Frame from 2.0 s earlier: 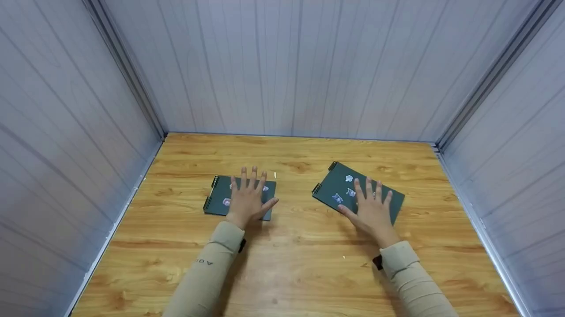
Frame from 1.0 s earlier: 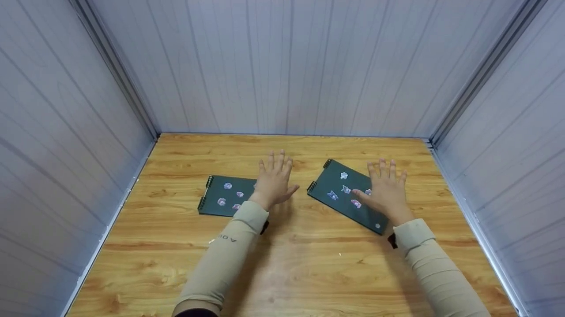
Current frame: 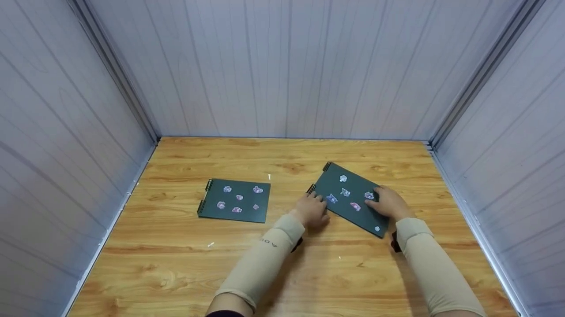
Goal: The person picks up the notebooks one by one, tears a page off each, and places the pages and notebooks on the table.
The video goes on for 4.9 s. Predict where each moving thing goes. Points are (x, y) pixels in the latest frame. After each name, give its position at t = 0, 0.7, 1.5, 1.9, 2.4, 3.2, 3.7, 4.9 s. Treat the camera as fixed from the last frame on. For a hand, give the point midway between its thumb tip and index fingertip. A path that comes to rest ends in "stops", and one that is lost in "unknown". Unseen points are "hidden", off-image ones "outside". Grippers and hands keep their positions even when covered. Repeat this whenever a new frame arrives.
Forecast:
large green spiral notebook with stickers: (352, 199) (347, 209) (347, 216) (347, 217) (346, 216) (342, 209) (336, 211) (318, 211)
left hand: (325, 207) (323, 237) (314, 230) (312, 228) (312, 228) (320, 212) (327, 205) (278, 178)
right hand: (368, 193) (360, 201) (365, 204) (374, 213) (380, 200) (365, 176) (342, 178) (332, 208)

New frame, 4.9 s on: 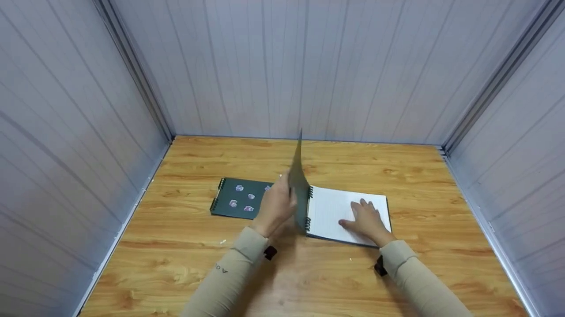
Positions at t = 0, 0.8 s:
large green spiral notebook with stickers: (331, 211) (347, 213)
white notebook page: (348, 215) (383, 217)
left hand: (291, 178) (269, 195)
right hand: (344, 210) (378, 212)

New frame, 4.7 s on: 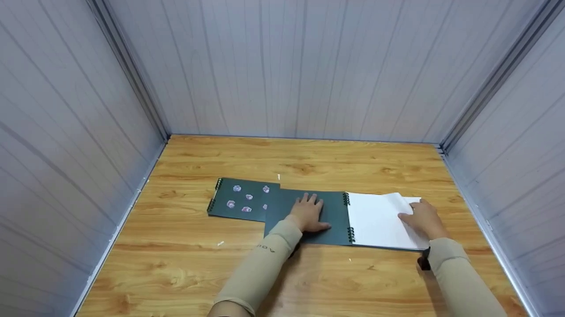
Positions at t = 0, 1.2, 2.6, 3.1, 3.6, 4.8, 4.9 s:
white notebook page: (383, 220) (392, 220) (399, 231) (406, 236) (413, 204) (373, 173) (373, 173)
right hand: (403, 208) (418, 214) (424, 234) (433, 237) (443, 208) (403, 175) (402, 176)

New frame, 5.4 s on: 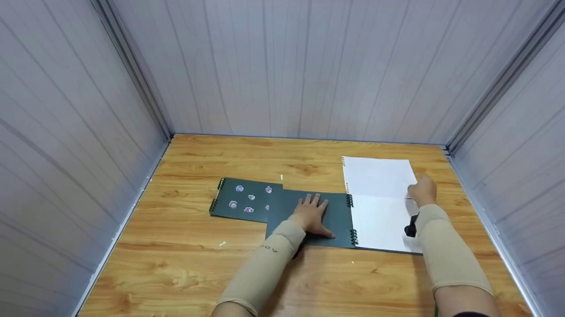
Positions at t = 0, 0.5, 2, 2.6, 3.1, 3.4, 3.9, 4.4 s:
large green spiral notebook with stickers: (350, 221) (351, 221) (352, 222) (352, 221) (352, 220) (357, 218) (364, 217) (380, 221)
left hand: (328, 216) (314, 214) (275, 235) (273, 229) (280, 209) (292, 201) (321, 208) (352, 212)
right hand: (413, 180) (403, 185) (407, 220) (406, 220) (405, 219) (404, 219) (398, 218) (403, 206)

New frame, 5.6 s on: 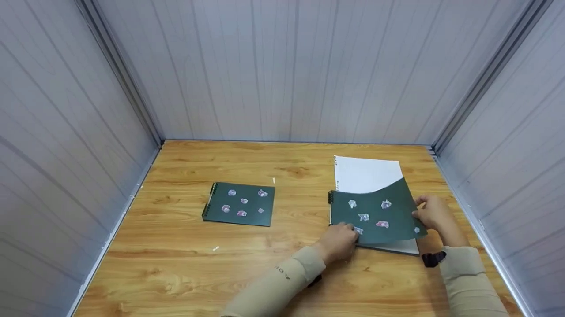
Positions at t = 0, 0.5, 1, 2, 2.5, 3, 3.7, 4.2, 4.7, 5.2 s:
large green spiral notebook with stickers: (374, 217) (374, 220) (376, 219) (383, 219) stops
small green spiral notebook with stickers: (240, 203) (240, 203) (240, 203) (240, 203) (240, 203) (240, 203) (241, 205) (241, 204) (259, 212) (277, 220)
left hand: (349, 238) (340, 238) (344, 240) (343, 236) (314, 223) (286, 210) (242, 203) (237, 207) (256, 215) (273, 226)
right hand: (412, 210) (417, 225) (399, 221) (402, 220) (392, 217) (362, 204) (313, 204) (293, 213) (287, 217) (288, 224)

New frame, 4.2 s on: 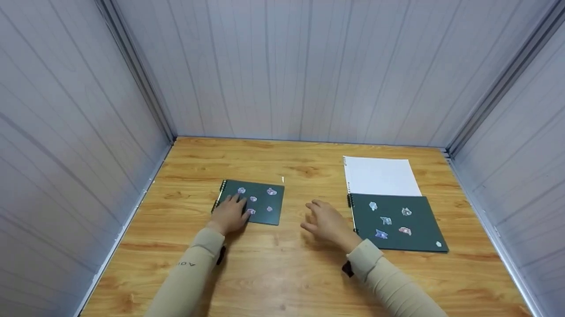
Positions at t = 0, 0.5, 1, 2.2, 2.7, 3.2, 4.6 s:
small green spiral notebook with stickers: (250, 202) (267, 210) (285, 219) (299, 227) stops
left hand: (246, 204) (264, 213) (281, 225) (283, 237) (282, 240) (283, 240) (292, 233)
right hand: (302, 213) (295, 216) (295, 223) (321, 224) (320, 221) (318, 215) (317, 203)

